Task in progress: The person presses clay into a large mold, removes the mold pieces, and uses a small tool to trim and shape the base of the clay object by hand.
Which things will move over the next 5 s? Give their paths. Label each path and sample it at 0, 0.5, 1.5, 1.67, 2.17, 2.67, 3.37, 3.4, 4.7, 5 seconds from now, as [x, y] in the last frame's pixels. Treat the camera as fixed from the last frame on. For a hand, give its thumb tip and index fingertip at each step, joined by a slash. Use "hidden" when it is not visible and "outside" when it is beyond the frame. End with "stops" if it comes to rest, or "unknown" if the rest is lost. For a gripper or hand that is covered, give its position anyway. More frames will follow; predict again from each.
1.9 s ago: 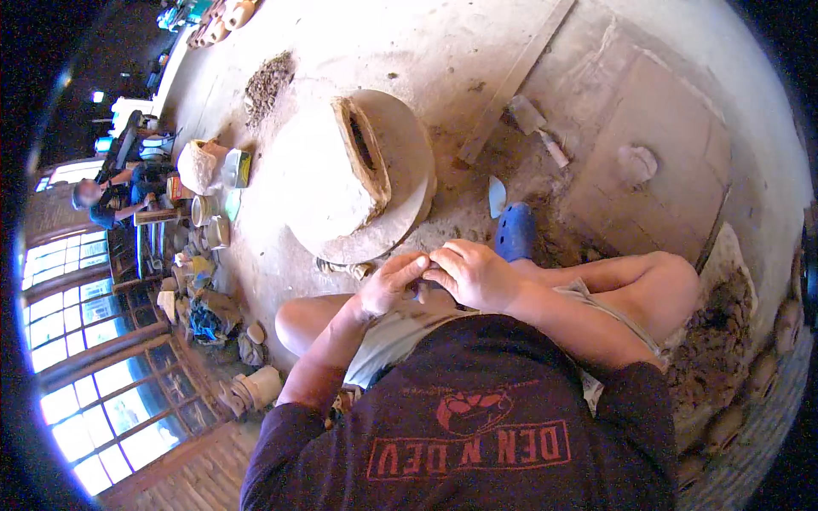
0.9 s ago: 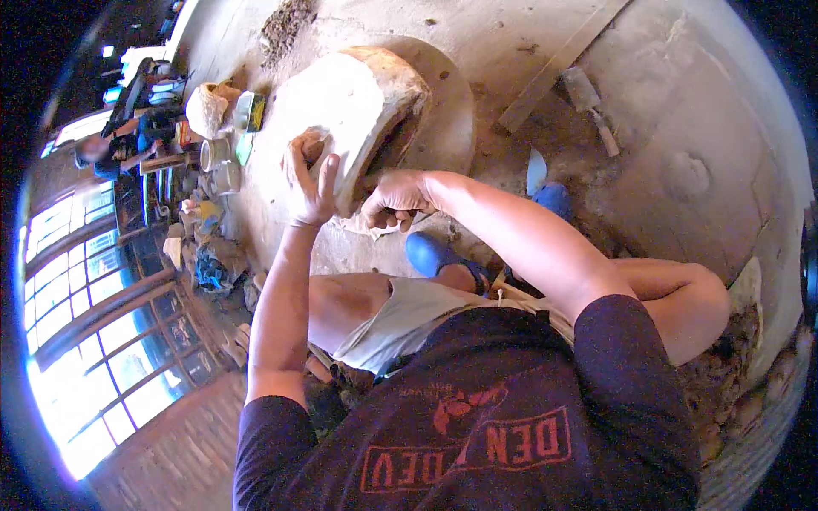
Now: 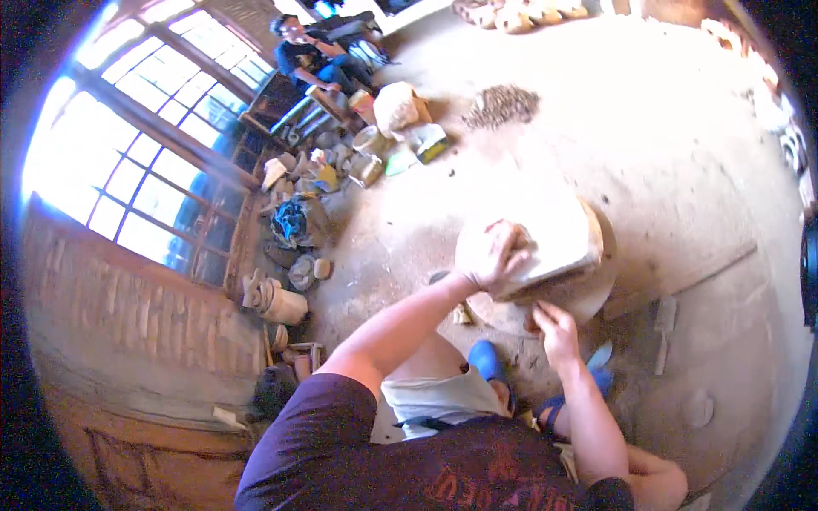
large white plaster mold: [543, 230] [529, 228] [527, 238] [527, 238] [527, 238] [527, 238] [527, 238] [527, 238] [527, 233] [525, 230]
small piece of brown clay: [533, 313] [536, 327] [543, 361] [534, 366] [516, 369] [531, 374] [540, 376] [542, 374] [499, 227] [499, 226]
left hand: [528, 256]/[519, 241] [526, 253]/[514, 236] [547, 348]/[536, 351] [540, 356]/[540, 366] [524, 354]/[529, 362] [535, 374]/[531, 366] [546, 368]/[546, 386] [546, 368]/[548, 380] [508, 233]/[505, 223] [504, 230]/[503, 225]
right hand: [537, 310]/[531, 307] [530, 338]/[531, 337] [533, 369]/[552, 353] [526, 371]/[549, 352] [517, 380]/[528, 368] [535, 387]/[538, 374] [542, 385]/[550, 374] [542, 383]/[550, 370] [583, 363]/[581, 358] [764, 406]/[755, 410]

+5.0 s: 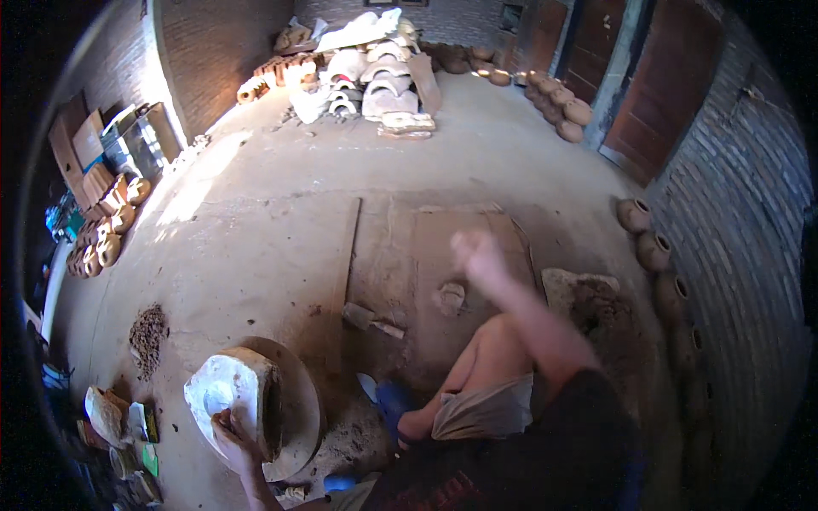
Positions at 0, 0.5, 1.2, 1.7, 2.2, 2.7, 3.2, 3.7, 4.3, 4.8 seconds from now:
left hand: [226, 418]/[224, 416] [221, 416]/[214, 413] [231, 401]/[227, 405] [237, 404]/[230, 408] [232, 406]/[230, 410] [236, 401]/[230, 402] [235, 400]/[230, 403] [235, 399]/[231, 402] [235, 403]/[231, 405] [243, 407]/[234, 403]
right hand: [453, 238]/[456, 247] [492, 206]/[493, 211] [320, 437]/[318, 434] [312, 418]/[309, 415] [279, 431]/[277, 433] [291, 437]/[289, 435] [296, 449]/[297, 448] [305, 445]/[297, 446] [296, 447]/[291, 447] [309, 444]/[296, 433]

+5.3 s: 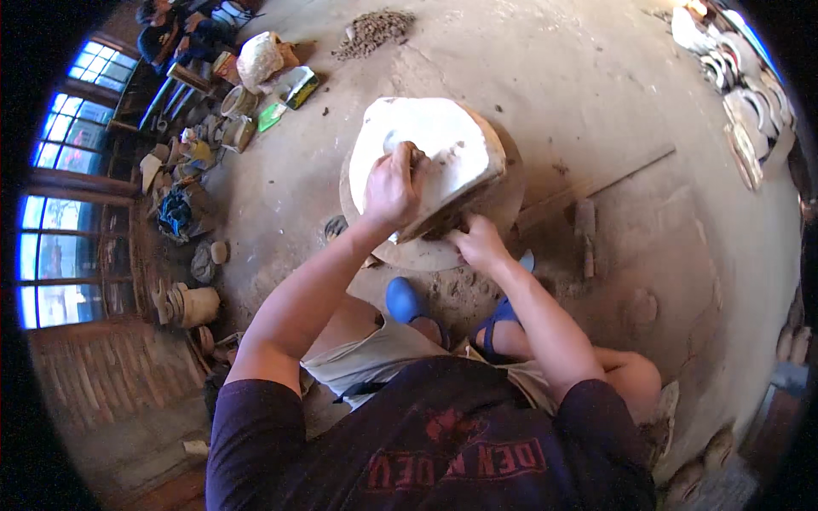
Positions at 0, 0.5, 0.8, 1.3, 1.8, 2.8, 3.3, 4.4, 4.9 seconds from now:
large white plaster mold: [427, 160] [422, 180] [426, 182] [451, 188] [433, 169] [423, 162] [416, 177] stops
rolled coil of brown clay: hidden hidden hidden hidden [640, 303] [630, 301] [507, 257] [539, 311] [530, 299]
left hand: [422, 162]/[413, 157] [422, 170]/[411, 167] [427, 168]/[416, 164] [484, 251]/[479, 238] [438, 202]/[419, 154] [434, 208]/[422, 160] [509, 201]/[529, 200] [511, 291]/[546, 238] [496, 279]/[532, 229]
right hand: [450, 234]/[448, 221] [435, 247]/[438, 235] [433, 231]/[431, 242] [526, 279]/[528, 265] [630, 299]/[633, 311] [619, 286]/[617, 288] [559, 287]/[578, 234] [580, 300]/[569, 245] [566, 274]/[564, 230]

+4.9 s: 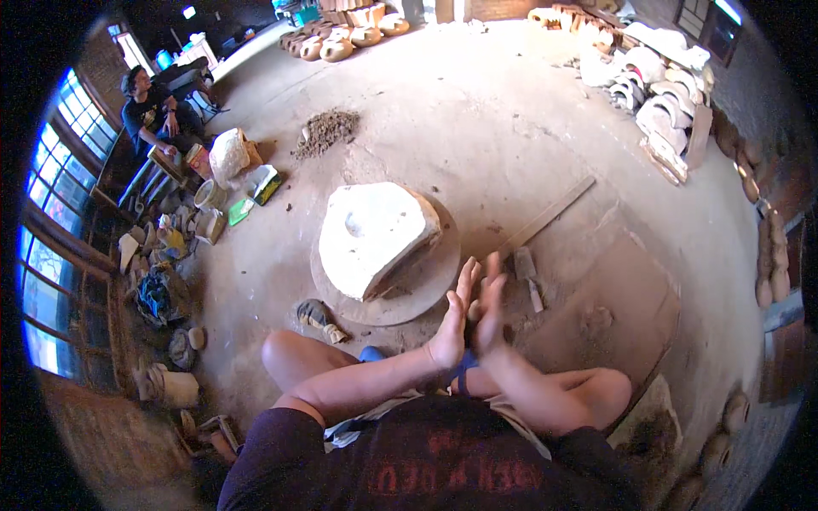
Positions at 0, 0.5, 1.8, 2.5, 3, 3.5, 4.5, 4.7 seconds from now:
large white plaster mold: [377, 238] [377, 238] [377, 235] [375, 230] [378, 232] [384, 231] [369, 231] [356, 226]
rolled coil of brown clay: [474, 307] [460, 284] [360, 233] [363, 233] [367, 231] [361, 230] hidden hidden
left hand: [440, 287]/[464, 256] [426, 250]/[442, 242] [375, 233]/[367, 228] [377, 233]/[368, 229] [377, 234]/[369, 231] [383, 235]/[377, 231] [370, 241]/[372, 204] [356, 232]/[358, 196]
right hand: [496, 278]/[490, 254] [464, 293]/[468, 278] [419, 241]/[434, 228] [432, 235]/[433, 218] [427, 234]/[435, 225] [436, 264]/[453, 228] [604, 505]/outside [598, 507]/outside

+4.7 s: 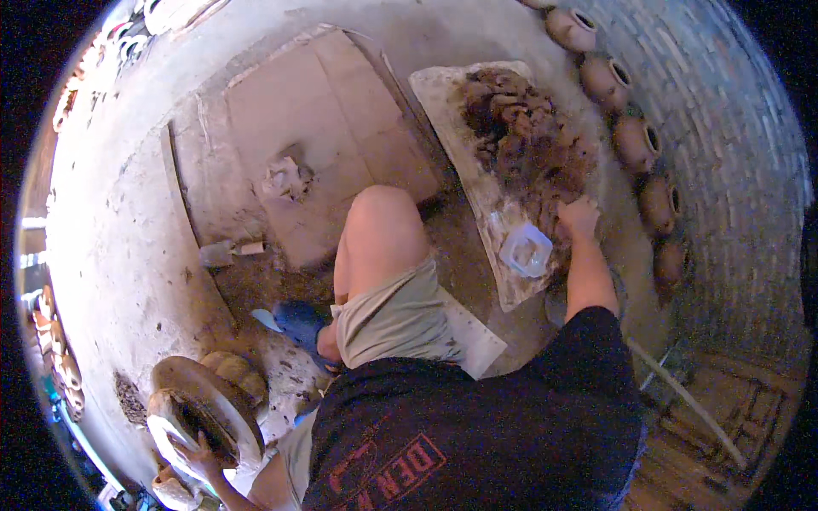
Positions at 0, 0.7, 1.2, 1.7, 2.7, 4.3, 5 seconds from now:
small lump of brown clay: [566, 208] [556, 200] [495, 176] [244, 362] [237, 407] [178, 453] [180, 452]
left hand: [195, 433]/[165, 433] [191, 434]/[164, 435] [192, 397]/[169, 389] [238, 348]/[253, 342] [224, 411]/[233, 399] [176, 449]/[180, 448] [178, 448]/[183, 448]
right hand: [557, 204]/[582, 199] [554, 207]/[559, 205] [484, 174]/[496, 181] [251, 361]/[235, 335] [241, 407]/[233, 401] [179, 406]/[181, 409] [181, 419]/[188, 424]

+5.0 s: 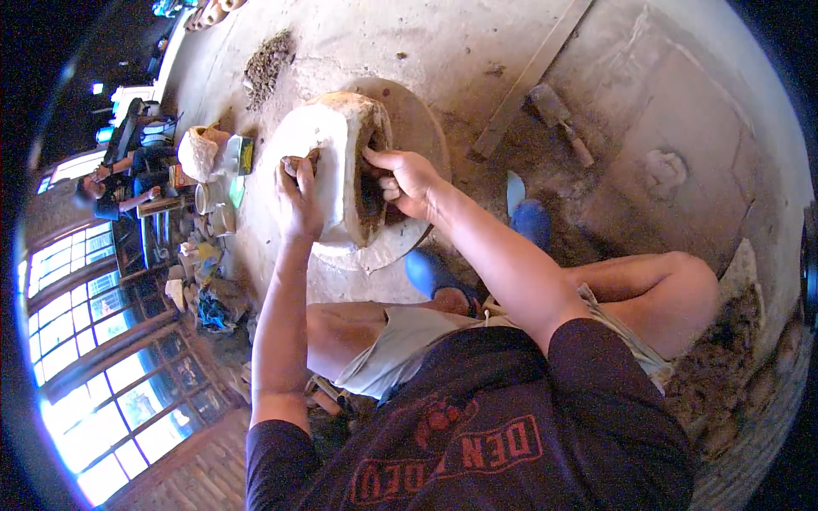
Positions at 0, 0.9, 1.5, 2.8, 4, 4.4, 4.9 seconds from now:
small lump of brown clay: [298, 165] [298, 165] [305, 157] [398, 268] [294, 175] [297, 183] [301, 176]
left hand: [305, 161]/[304, 164] [307, 161]/[300, 160] [314, 154]/[304, 155] [388, 255]/[408, 263] [302, 175]/[298, 172] stops
right hand: [364, 150]/[363, 163] [364, 191]/[364, 198] [377, 163]/[378, 160] [408, 288]/[411, 276] [362, 225]/[362, 213] [379, 225]/[374, 216] [383, 247]/[374, 226]

